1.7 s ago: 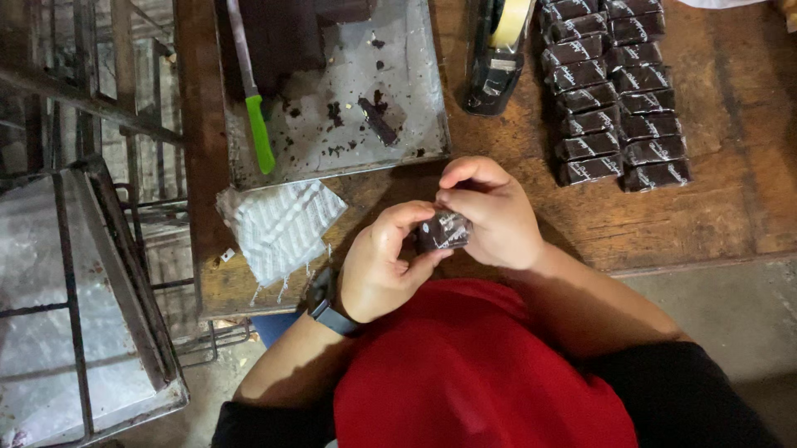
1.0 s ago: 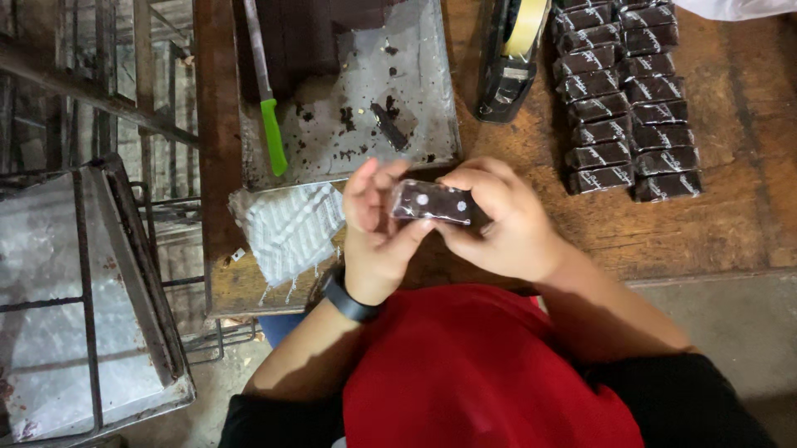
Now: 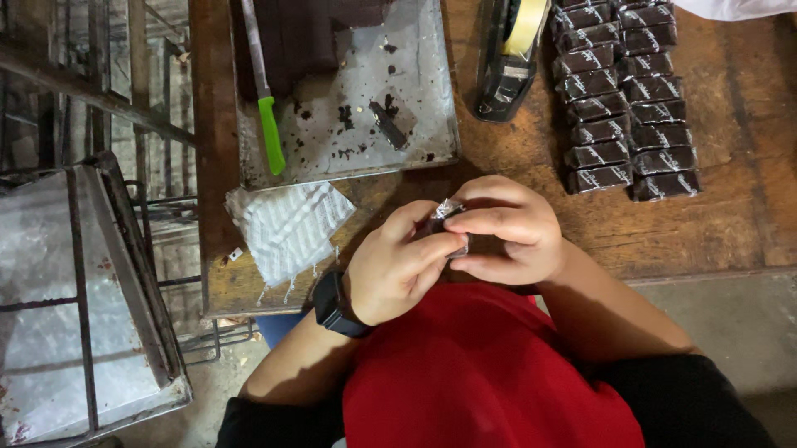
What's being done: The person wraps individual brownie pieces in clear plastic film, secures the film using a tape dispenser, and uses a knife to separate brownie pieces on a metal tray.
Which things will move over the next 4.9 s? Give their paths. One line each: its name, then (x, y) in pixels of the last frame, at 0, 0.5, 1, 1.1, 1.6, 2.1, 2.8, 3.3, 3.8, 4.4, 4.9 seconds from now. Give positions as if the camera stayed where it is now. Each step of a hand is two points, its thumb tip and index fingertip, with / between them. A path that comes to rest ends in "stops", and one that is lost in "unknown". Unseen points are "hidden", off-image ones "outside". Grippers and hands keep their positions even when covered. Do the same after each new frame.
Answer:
brownie piece wrapped in printed film: (448, 227) (449, 220) (446, 225) (447, 227) (446, 234) (432, 229) (411, 210) (426, 201) (432, 211) (448, 226) (448, 213)
left hand: (445, 255)/(460, 238) (445, 250)/(442, 222) (448, 255)/(457, 247) (440, 257)/(457, 250) (441, 253)/(442, 218) (433, 242)/(432, 224) (416, 230)/(402, 201) (434, 224)/(420, 184) (439, 230)/(431, 193) (449, 250)/(433, 208) (445, 239)/(428, 198)
right hand: (457, 260)/(453, 223) (454, 257)/(470, 214) (455, 236)/(455, 227) (460, 235)/(466, 221) (472, 238)/(456, 236) (473, 75)/(521, 43) (528, 79)/(529, 72) (457, 189)/(464, 208) (439, 213)/(445, 192) (455, 205)/(463, 189) (451, 234)/(450, 190)

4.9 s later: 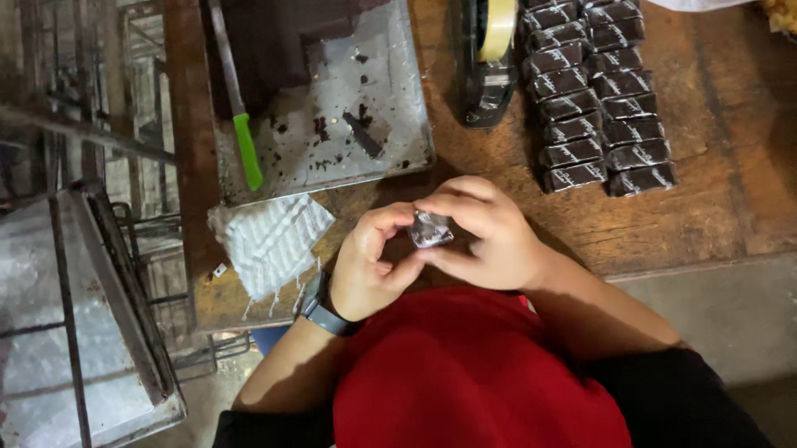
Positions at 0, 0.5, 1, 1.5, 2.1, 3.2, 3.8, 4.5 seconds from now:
brownie piece wrapped in printed film: (430, 229) (490, 212) (582, 207) stops
clear printed plastic film sheet: hidden hidden hidden hidden (288, 257) (462, 236) (466, 250) (445, 259)
left hand: (429, 253)/(409, 215) (451, 271)/(439, 205) (419, 247)/(414, 204) (296, 282)/(290, 274) (290, 274)/(285, 267) (437, 264)/(440, 223) (445, 295)/(456, 276) (443, 288)/(458, 274)
right hand: (433, 249)/(429, 207) (503, 213)/(504, 185) (585, 233)/(621, 233) (507, 234)/(527, 227) (305, 267)/(307, 263) (477, 288)/(466, 261) (394, 154)/(392, 136) (297, 117)/(293, 65)

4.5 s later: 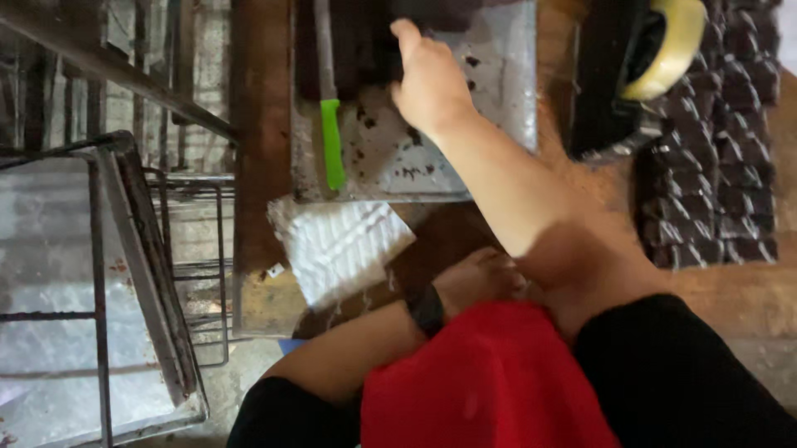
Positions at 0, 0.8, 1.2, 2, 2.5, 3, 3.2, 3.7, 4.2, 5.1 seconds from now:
dark brownie piece: hidden (549, 254) (545, 247) (564, 252) (531, 229) (537, 239) (543, 244) (544, 253) (541, 254) (569, 218)
clear printed plastic film sheet: (511, 268) (536, 254) (537, 254) (559, 253) (536, 223) (538, 230) (542, 237) (544, 247) (543, 250) (564, 206)
left hand: (507, 299)/(522, 285) (496, 306)/(505, 293) (498, 302)/(505, 293) (527, 267)/(529, 258) (529, 234)/(531, 206) (528, 268)/(542, 245) (528, 269)/(546, 247) (518, 272)/(547, 249) (522, 268)/(545, 252) (588, 239)/(574, 200)
right hand: (385, 85)/(399, 21) (556, 267)/(571, 234) (552, 265)/(560, 222) (565, 271)/(584, 225) (543, 231)/(550, 229) (538, 236)/(540, 225) (543, 231)/(546, 211) (549, 233)/(552, 222) (545, 240)/(548, 236) (563, 253)/(587, 258)

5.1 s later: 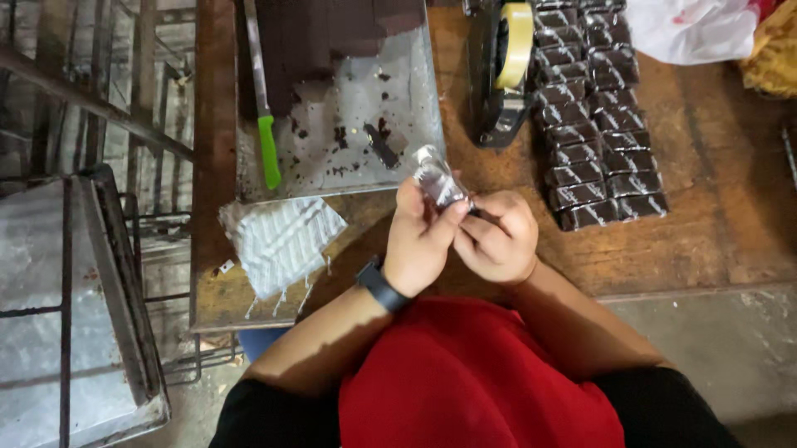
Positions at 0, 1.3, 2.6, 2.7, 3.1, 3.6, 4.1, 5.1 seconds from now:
dark brownie piece: (446, 192) (437, 240) (429, 224) (430, 225) (432, 231) (432, 233) (417, 215) (441, 235)
clear printed plastic film sheet: (438, 182) (437, 240) (428, 222) (430, 223) (432, 231) (432, 233) (411, 213) (441, 231)
left hand: (466, 207)/(450, 177) (435, 252)/(435, 222) (437, 243)/(428, 202) (439, 244)/(428, 203) (443, 253)/(432, 212) (435, 254)/(413, 204) (423, 236)/(394, 181) (433, 254)/(446, 236)
right hand: (450, 224)/(461, 220) (476, 245)/(459, 237) (440, 205)/(441, 195) (438, 206)/(440, 200) (444, 215)/(455, 191) (433, 251)/(427, 215) (417, 248)/(424, 197) (449, 267)/(451, 230)

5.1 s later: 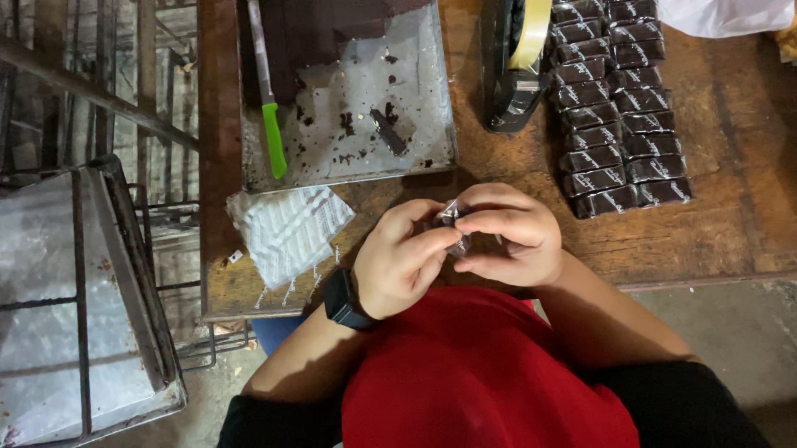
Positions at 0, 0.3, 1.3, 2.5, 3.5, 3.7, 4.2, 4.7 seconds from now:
left hand: (443, 249)/(457, 231) (445, 249)/(448, 230) (445, 253)/(454, 248) (437, 244)/(443, 222) (447, 245)/(440, 208) (447, 246)/(442, 211) (453, 258)/(441, 229) (449, 255)/(439, 216)
right hand: (460, 262)/(462, 225) (455, 243)/(458, 226) (459, 233)/(460, 226) (546, 62)/(539, 71) (457, 207)/(455, 201) (456, 218)/(459, 208) (462, 222)/(473, 205) (457, 261)/(456, 214)

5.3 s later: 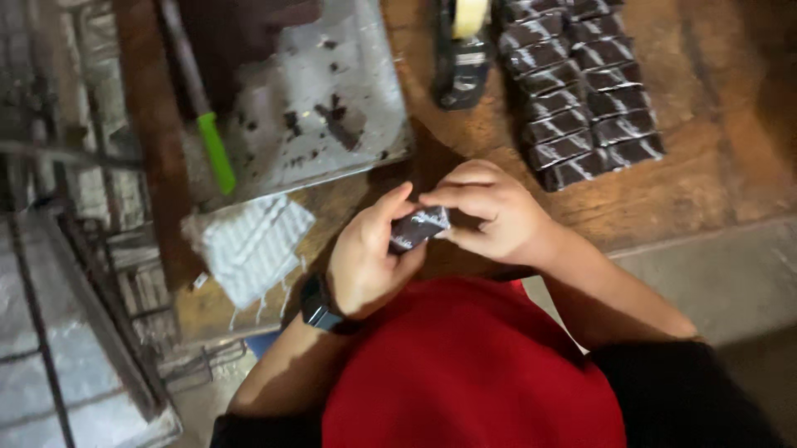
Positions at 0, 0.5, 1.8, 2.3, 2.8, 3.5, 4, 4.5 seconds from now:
dark brownie piece: (420, 228) (572, 74) hidden hidden hidden hidden hidden hidden
clear printed plastic film sheet: (420, 228) (572, 74) hidden hidden hidden hidden hidden hidden
clear printed plastic film sheet: hidden hidden (271, 277) (294, 203) (424, 233) (431, 251) (432, 218) (419, 236)
left hand: (420, 244)/(406, 185) (354, 260)/(315, 205) (290, 293)/(261, 274) (277, 287)/(252, 266) (409, 257)/(386, 214) (412, 236)/(407, 216) (407, 228)/(399, 201) (404, 230)/(394, 226)
right hand: (445, 233)/(425, 198) (585, 97)/(602, 75) (285, 271)/(280, 262) (325, 179)/(325, 183) (447, 292)/(438, 276) (448, 247)/(439, 219) (454, 230)/(454, 178) (464, 213)/(455, 200)

